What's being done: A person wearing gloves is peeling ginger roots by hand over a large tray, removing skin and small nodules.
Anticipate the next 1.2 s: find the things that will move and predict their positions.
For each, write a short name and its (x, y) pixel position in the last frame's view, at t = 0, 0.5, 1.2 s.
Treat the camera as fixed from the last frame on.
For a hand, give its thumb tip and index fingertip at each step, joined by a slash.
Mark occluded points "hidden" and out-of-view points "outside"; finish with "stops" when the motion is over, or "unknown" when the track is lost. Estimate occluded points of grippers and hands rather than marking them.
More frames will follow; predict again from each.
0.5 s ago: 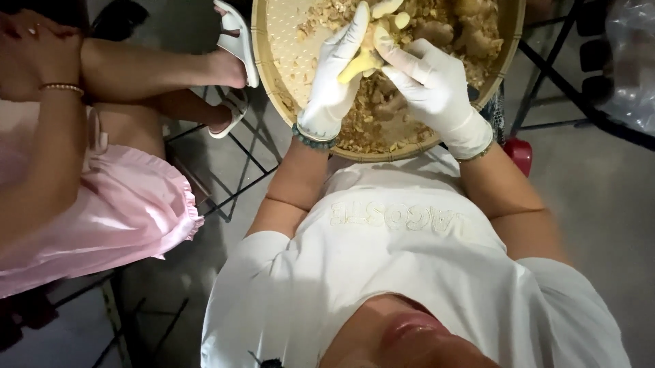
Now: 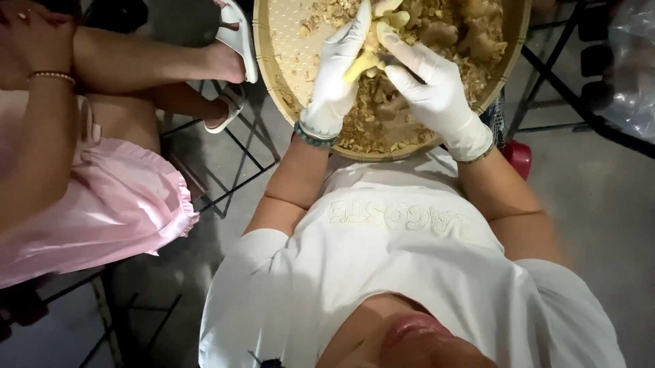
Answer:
left hand: (365, 17)/(379, 38) (367, 16)/(370, 60) (368, 17)/(388, 26)

